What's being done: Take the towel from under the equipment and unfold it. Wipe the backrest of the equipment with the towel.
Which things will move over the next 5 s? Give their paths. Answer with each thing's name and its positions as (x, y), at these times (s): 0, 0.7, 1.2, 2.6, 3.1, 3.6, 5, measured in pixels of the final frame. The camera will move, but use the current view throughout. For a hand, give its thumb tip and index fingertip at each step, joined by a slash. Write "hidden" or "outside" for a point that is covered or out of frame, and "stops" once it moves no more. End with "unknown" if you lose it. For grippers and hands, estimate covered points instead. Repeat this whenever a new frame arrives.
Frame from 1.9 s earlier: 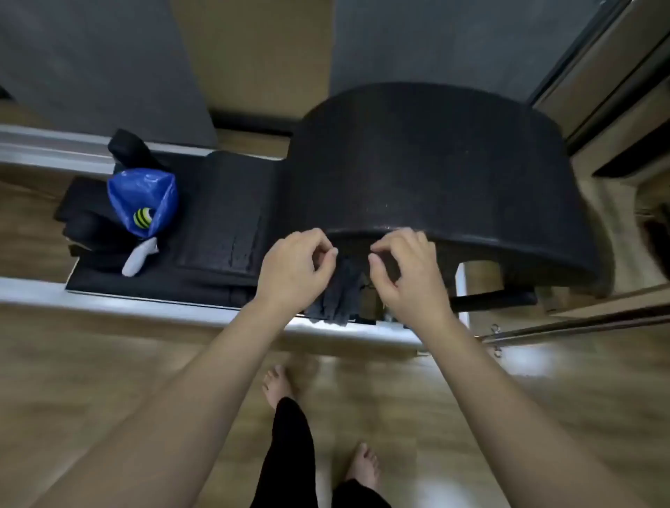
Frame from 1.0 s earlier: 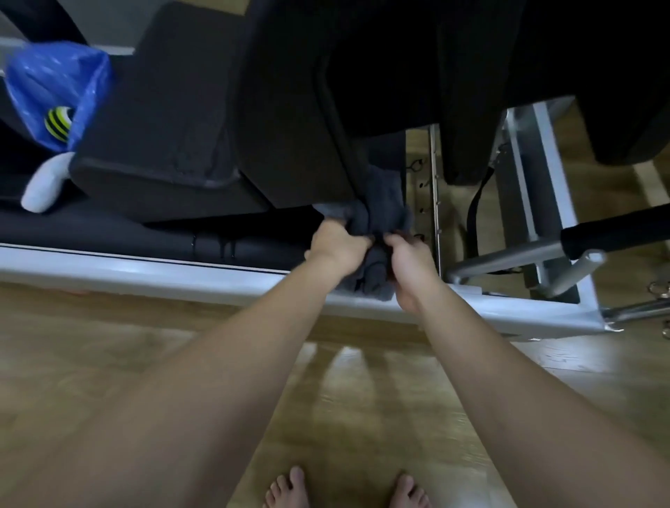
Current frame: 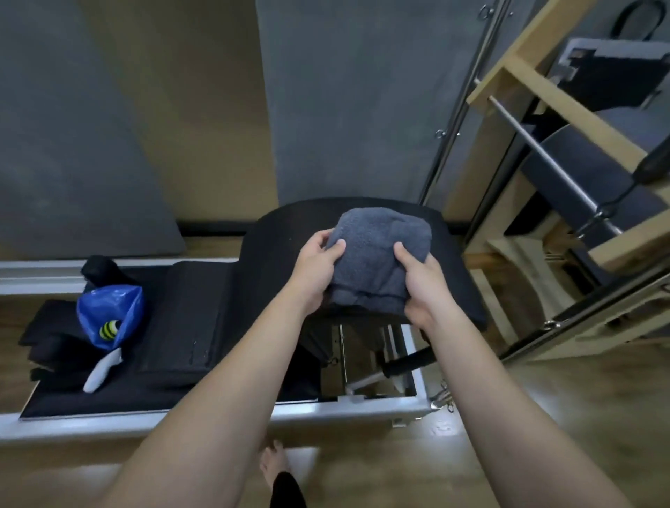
gray towel: (377, 257) (383, 244) (391, 232) (397, 245) (444, 230) (429, 262) (399, 211)
left hand: (343, 241)/(345, 234) (370, 250)/(369, 232) (368, 229)/(361, 216) (356, 246)/(357, 238) stops
right hand: (397, 240)/(395, 240) (372, 274)/(391, 252) (380, 243)/(397, 218) (393, 269)/(405, 245) (437, 229)/(455, 227) (429, 280)/(443, 262) (394, 227)/(403, 209)

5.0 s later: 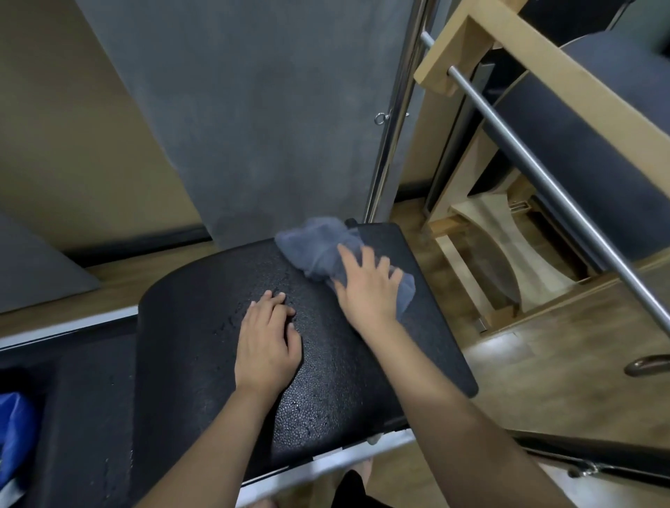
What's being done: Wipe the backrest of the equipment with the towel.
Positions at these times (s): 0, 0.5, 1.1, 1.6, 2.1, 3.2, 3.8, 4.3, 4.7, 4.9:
gray towel: (340, 262) (395, 258) (390, 313) (345, 316) (405, 290) (366, 360) (347, 289) (389, 257) (319, 251) (358, 276)
right hand: (338, 282)/(347, 249) (389, 260)/(407, 247) (392, 341)/(404, 307) (344, 353)/(352, 310) (397, 297)/(415, 275) (366, 401)/(378, 353) (344, 312)/(356, 278) (386, 259)/(403, 243) (319, 272)/(323, 238) (361, 296)/(372, 265)

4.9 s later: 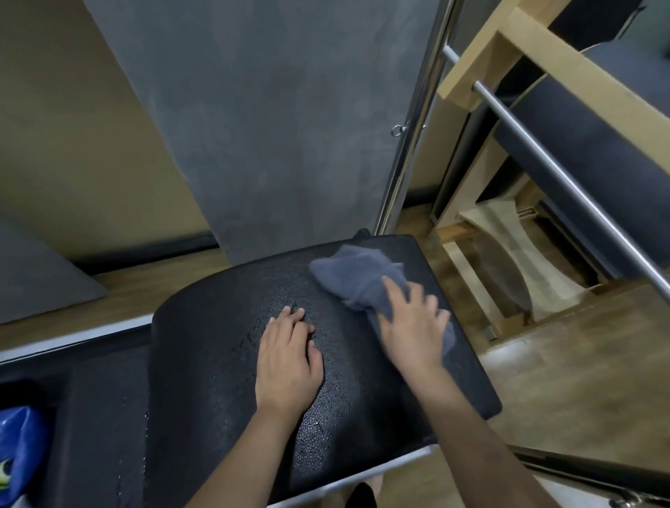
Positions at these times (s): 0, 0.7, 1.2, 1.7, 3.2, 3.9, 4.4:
gray towel: (377, 291) (334, 292) (360, 261) (301, 383) (279, 324) (333, 307) (348, 387)
left hand: (308, 345)/(309, 336) (307, 345)/(310, 335) (232, 358)/(234, 340) (206, 387)/(199, 359) stops
right hand: (380, 312)/(391, 279) (341, 325)/(341, 283) (351, 260)/(364, 245) (321, 433)/(305, 376) (281, 355)/(280, 310) (319, 323)/(335, 287) (360, 430)/(362, 379)

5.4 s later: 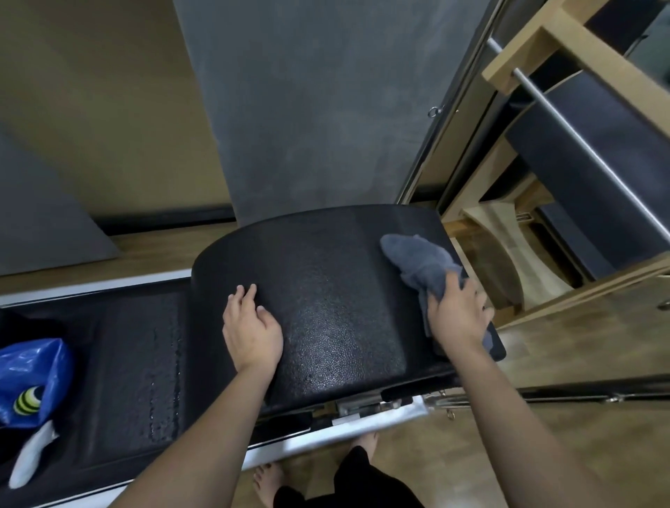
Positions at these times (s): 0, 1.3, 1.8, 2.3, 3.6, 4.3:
gray towel: (433, 281) (344, 258) (400, 268) (322, 296) (375, 301) (338, 328)
left hand: (258, 310)/(251, 289) (258, 311)/(252, 289) (258, 310)/(251, 289) (260, 313)/(251, 291) (298, 303)/(247, 269) (287, 311)/(250, 269)
right hand: (433, 293)/(452, 274) (343, 285)/(346, 246) (401, 286)/(412, 257) (329, 329)/(319, 287) (388, 332)/(391, 292) (341, 368)/(342, 321)

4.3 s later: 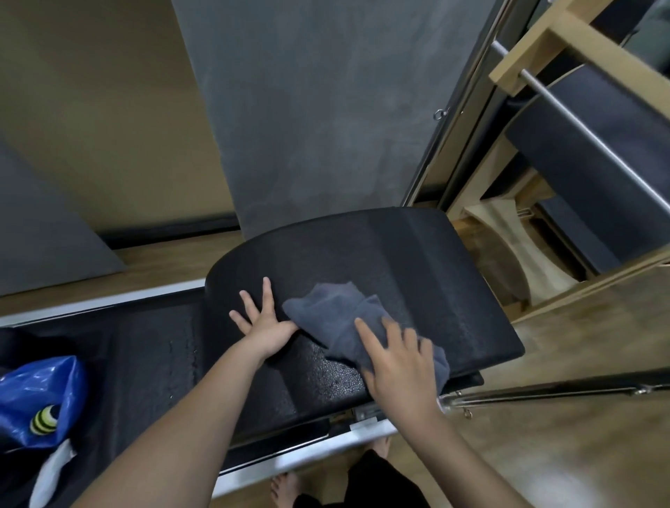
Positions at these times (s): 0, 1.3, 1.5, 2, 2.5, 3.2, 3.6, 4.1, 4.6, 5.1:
gray towel: (360, 332) (349, 253) (303, 256) (288, 329) (248, 320) (229, 287) (228, 377) (212, 336) (207, 314) (212, 382)
left hand: (307, 317)/(268, 278) (262, 304)/(259, 291) (227, 302)/(238, 297) (217, 313)/(222, 307) (187, 308)/(207, 310) (182, 334)/(190, 330) (193, 361)/(199, 357) (193, 371)/(186, 352) (200, 339)/(183, 325) (204, 418)/(190, 394)
right hand: (366, 372)/(365, 325) (348, 266)/(354, 238) (303, 274)/(301, 246) (302, 358)/(295, 318) (253, 341)/(248, 316) (236, 306)/(224, 281) (213, 396)/(202, 378) (212, 353)/(205, 332) (213, 330)/(196, 302) (200, 401)/(194, 381)

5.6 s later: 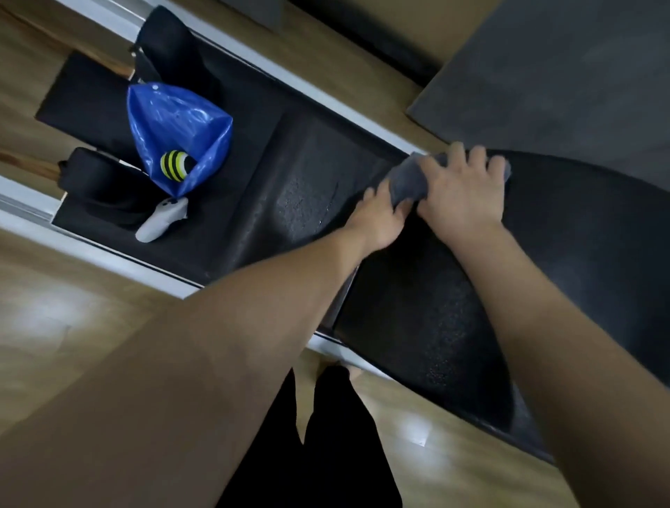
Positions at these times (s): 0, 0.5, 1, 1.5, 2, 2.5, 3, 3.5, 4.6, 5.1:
gray towel: (434, 180) (363, 315) (454, 222) (519, 305) (584, 307) outside (665, 431) outside outside outside
left hand: (406, 199)/(389, 176) (336, 338)/(329, 311) (415, 245)/(406, 204) (484, 329)/(484, 270) (551, 335)/(549, 271) outside (631, 463)/(652, 400) outside outside outside
right hand: (431, 195)/(432, 167) (356, 332)/(353, 312) (460, 259)/(463, 214) (517, 347)/(553, 311) (567, 355)/(616, 315) outside (647, 483)/outside outside outside outside

